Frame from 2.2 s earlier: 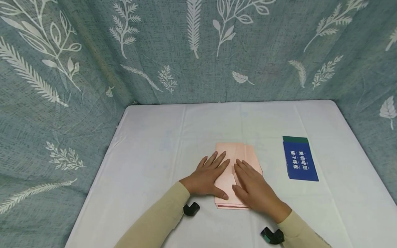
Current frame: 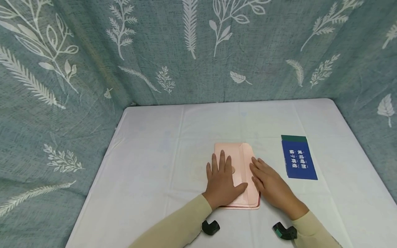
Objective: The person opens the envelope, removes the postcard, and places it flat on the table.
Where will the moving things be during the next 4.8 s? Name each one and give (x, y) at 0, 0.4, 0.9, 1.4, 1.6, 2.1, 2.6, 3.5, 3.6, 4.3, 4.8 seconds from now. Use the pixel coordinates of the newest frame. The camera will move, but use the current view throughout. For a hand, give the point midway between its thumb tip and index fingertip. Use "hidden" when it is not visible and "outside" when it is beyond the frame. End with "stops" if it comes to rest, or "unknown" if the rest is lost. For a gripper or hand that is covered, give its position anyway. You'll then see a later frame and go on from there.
left hand: (228, 168) (228, 168) (233, 172) stops
right hand: (242, 170) (242, 170) (242, 170) (242, 169) (242, 169) (242, 161) (240, 157) (235, 161) (234, 161) (230, 163) (228, 165)

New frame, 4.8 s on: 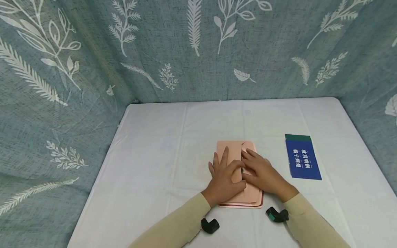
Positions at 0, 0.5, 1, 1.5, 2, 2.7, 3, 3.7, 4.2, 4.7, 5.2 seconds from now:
green postcard with white text: hidden hidden (244, 167) (248, 167) (252, 167) (253, 165) (253, 165) (254, 165) (261, 161) (279, 156) (295, 154)
right hand: (230, 164) (230, 166) (233, 168) (240, 167) (248, 168) (265, 150) (259, 153) (256, 156) (263, 153) (281, 148) (296, 147)

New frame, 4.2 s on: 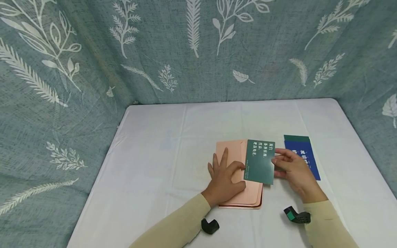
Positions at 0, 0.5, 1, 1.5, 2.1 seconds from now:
green postcard with white text: (260, 162) (278, 157) (294, 155) (298, 157) (297, 158)
right hand: (262, 154) (280, 149) (295, 147) (300, 148) (300, 152)

